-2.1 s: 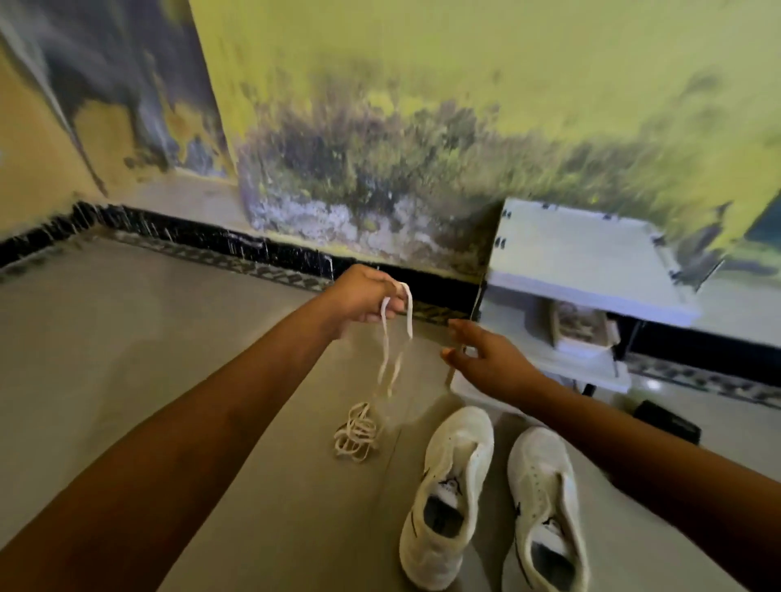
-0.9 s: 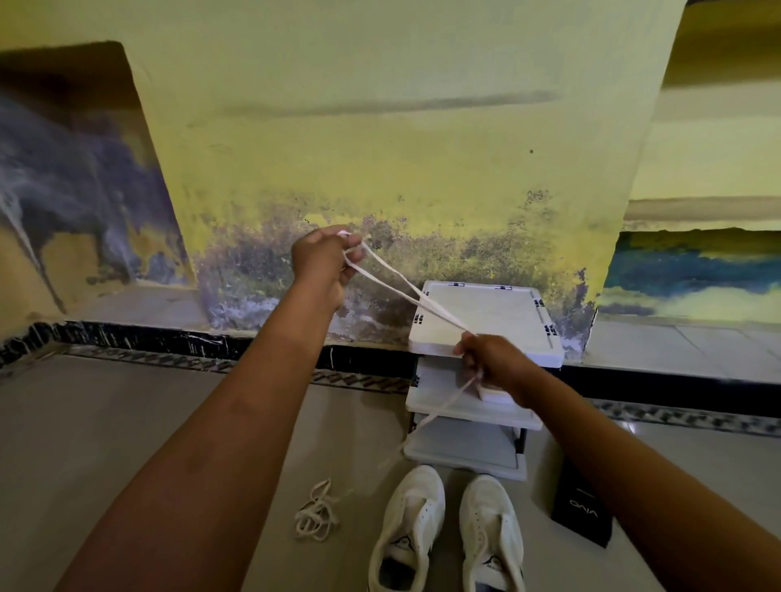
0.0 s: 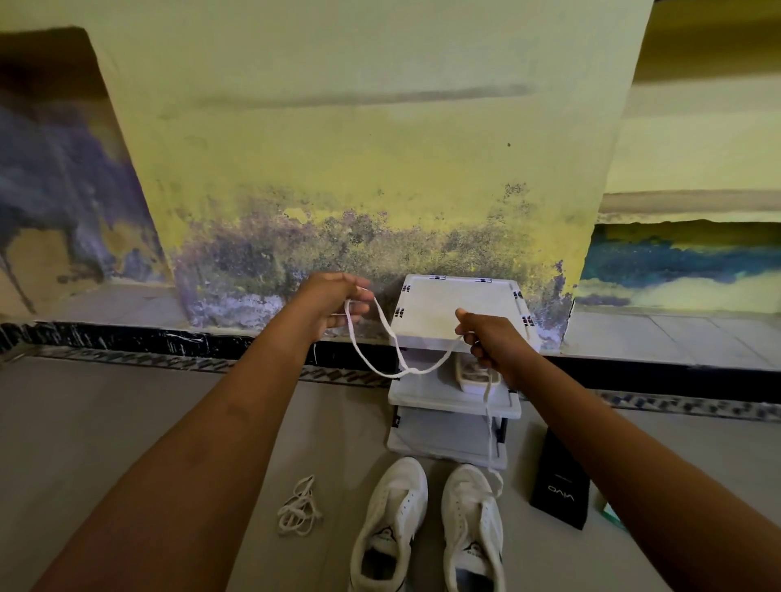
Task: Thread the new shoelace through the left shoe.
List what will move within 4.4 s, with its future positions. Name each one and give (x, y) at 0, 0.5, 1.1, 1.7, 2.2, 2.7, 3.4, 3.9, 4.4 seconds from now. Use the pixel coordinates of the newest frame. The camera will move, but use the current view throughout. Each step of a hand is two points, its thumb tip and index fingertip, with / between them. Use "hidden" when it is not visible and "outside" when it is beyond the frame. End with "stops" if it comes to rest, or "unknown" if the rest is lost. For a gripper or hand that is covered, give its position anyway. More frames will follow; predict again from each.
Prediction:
white shoelace: (421, 371) (378, 379) (407, 370) (447, 398) (425, 404) (437, 406) (444, 384) (450, 380) (451, 447)
left hand: (356, 291)/(369, 288) (393, 280)/(395, 261) (335, 289)/(333, 280) (414, 343)/(429, 330) (385, 298)/(401, 299) (444, 341)/(448, 337) (427, 329)/(437, 313) (454, 328)/(457, 310) (438, 346)/(447, 354)
right hand: (457, 310)/(455, 334) (397, 356)/(396, 339) (436, 343)/(434, 365) (429, 326)/(423, 348) (448, 329)/(446, 322) (444, 311)/(448, 304) (485, 313)/(468, 302) (474, 316)/(462, 313) (491, 312)/(490, 325)

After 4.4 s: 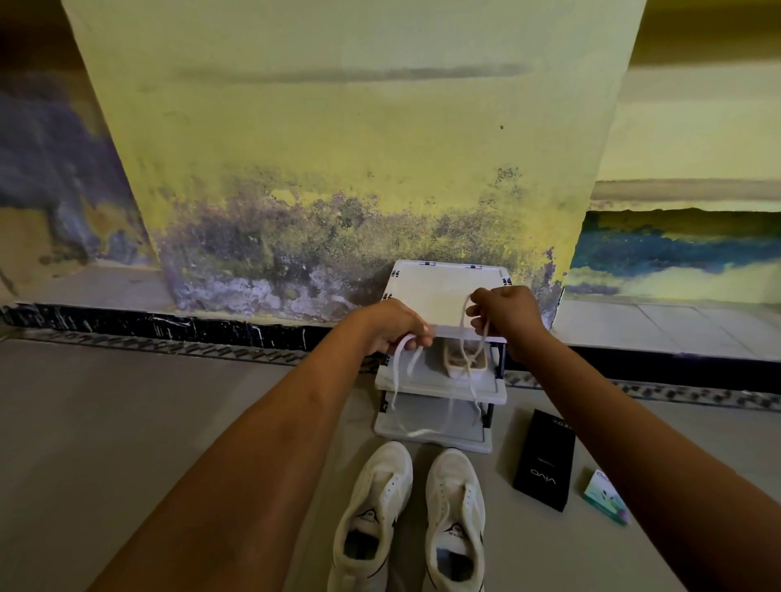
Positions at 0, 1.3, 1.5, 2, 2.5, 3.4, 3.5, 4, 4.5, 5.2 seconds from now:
white shoelace: (433, 431) (382, 376) (372, 374) (427, 404) (442, 424) (449, 417) (450, 417) (450, 419) (454, 423) (416, 345)
left hand: (423, 330)/(432, 338) (420, 287)/(423, 282) (424, 284)/(430, 294) (404, 281)/(412, 292) (399, 298)/(404, 282) (424, 292)/(424, 281) (425, 291)/(425, 276) (436, 279)/(436, 279) (438, 281)/(447, 281) (323, 278)/(329, 275)
right hand: (477, 296)/(475, 309) (456, 281)/(419, 318) (447, 290)/(436, 301) (451, 312)/(433, 305) (455, 306)/(438, 305) (439, 288)/(429, 294) (440, 288)/(430, 292) (443, 287)/(440, 287) (441, 287)/(438, 294) (447, 358)/(448, 376)

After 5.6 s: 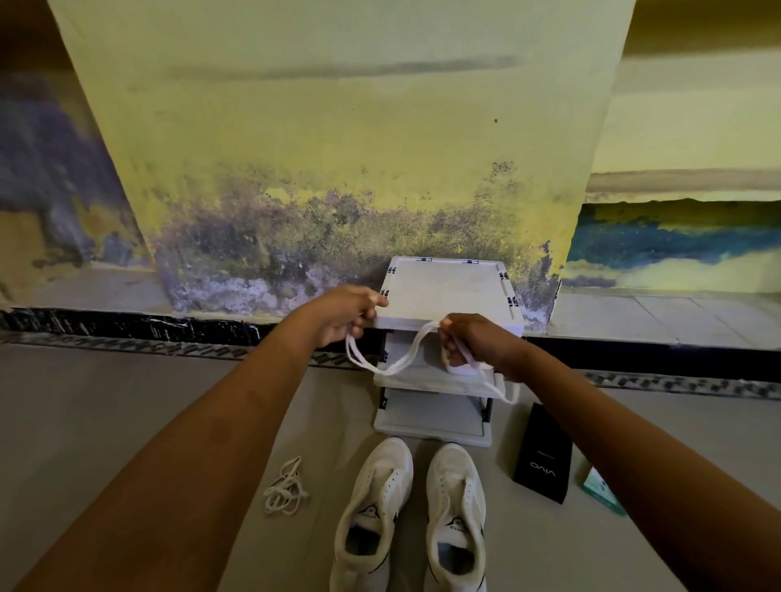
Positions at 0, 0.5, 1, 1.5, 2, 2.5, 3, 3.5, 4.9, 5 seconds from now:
white shoelace: (415, 344) (412, 320) (410, 345) (379, 371) (450, 429) (493, 389) (478, 494) (424, 478) (496, 511) (496, 512)
left hand: (371, 301)/(386, 307) (389, 314)/(392, 316) (341, 333)/(335, 337) (349, 327)/(355, 334) (434, 314)/(447, 318) (409, 324)/(416, 324) (410, 377)/(412, 375) (392, 429)/(394, 426) (366, 465)/(370, 471) (365, 465)/(371, 471)
right hand: (444, 322)/(445, 340) (447, 336)/(449, 350) (493, 362)/(496, 375) (493, 367)/(498, 380) (432, 326)/(419, 333) (507, 399)/(514, 411) (417, 381)/(409, 386) (396, 436)/(388, 440) (378, 465)/(380, 471) (377, 466)/(378, 472)

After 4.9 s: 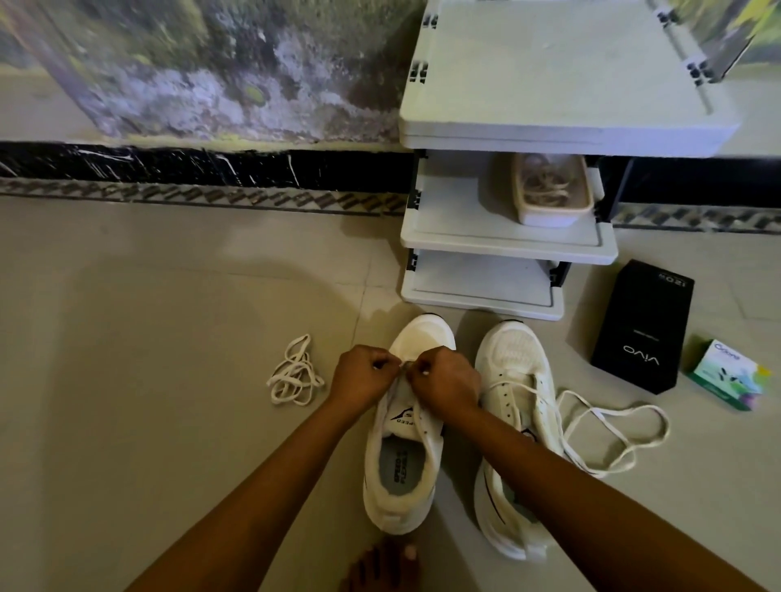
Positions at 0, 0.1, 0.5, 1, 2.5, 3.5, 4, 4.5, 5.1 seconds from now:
white shoelace: (583, 425) (583, 425) (582, 426) (583, 424) (418, 368) (416, 364) (396, 367) (395, 365) (393, 351)
left hand: (396, 358)/(402, 363) (395, 358)/(403, 362) (395, 359)/(400, 369) (387, 351)/(392, 358) (390, 327)/(397, 343) (381, 354)/(384, 371) (434, 322)/(446, 327) (413, 335)/(415, 298) (335, 356)/(332, 355)
right hand: (413, 356)/(414, 360) (411, 357)/(412, 361) (407, 364)/(404, 367) (399, 369)/(410, 347) (402, 397)/(423, 341) (434, 373)/(444, 344) (423, 281)/(433, 311) (441, 309)/(450, 338) (486, 313)/(471, 322)

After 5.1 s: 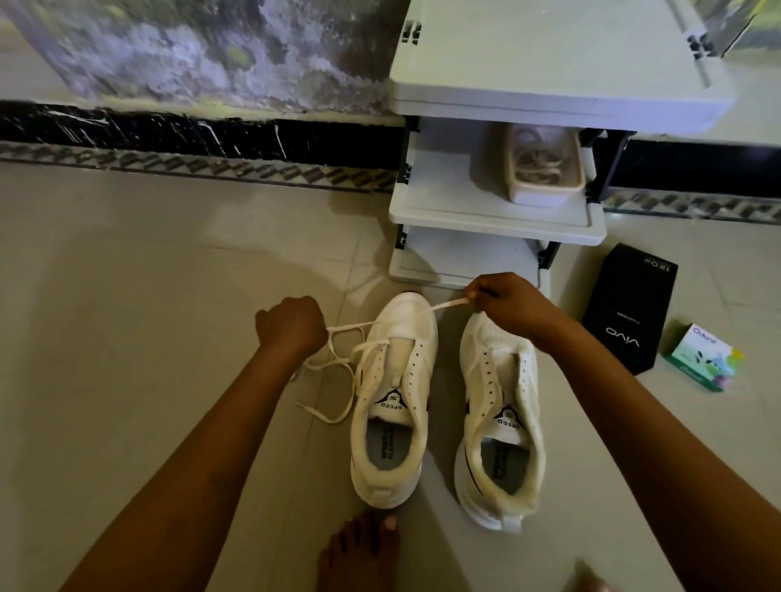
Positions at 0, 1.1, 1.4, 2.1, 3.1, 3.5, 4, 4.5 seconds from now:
white shoelace: (378, 327) (353, 390) (318, 349) (322, 351) (322, 350) (409, 341) stops
left hand: (320, 332)/(317, 331) (408, 312)/(413, 311) (399, 340)/(404, 343) (406, 339)/(409, 340) (408, 348)/(418, 344) (412, 363)/(406, 321) stops
right hand: (472, 291)/(458, 300) (414, 316)/(429, 298) (397, 356)/(428, 331) (415, 354)/(419, 336) (423, 343)/(423, 339) (463, 272)/(456, 277) (436, 329)/(440, 334) (423, 319)/(432, 316)

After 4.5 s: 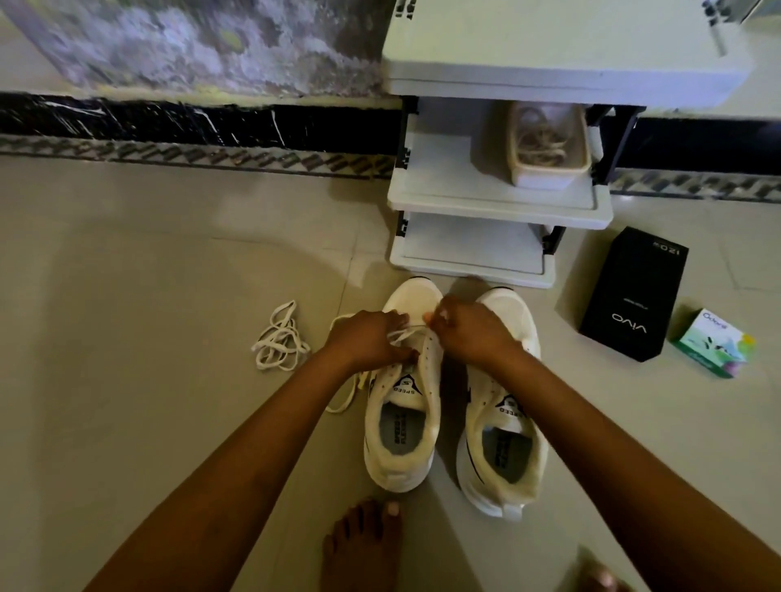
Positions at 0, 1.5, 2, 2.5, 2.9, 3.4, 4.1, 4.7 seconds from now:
white shoelace: (409, 331) (403, 329) (397, 343) (537, 45) hidden hidden (550, 163) (409, 313)
white left sneaker: (405, 382) (396, 425) stops
left hand: (416, 352)/(405, 309) (325, 392)/(332, 373) (309, 308)/(311, 311) unknown
right hand: (424, 307)/(433, 304) (446, 261)/(434, 264) (442, 220)/(439, 227) unknown

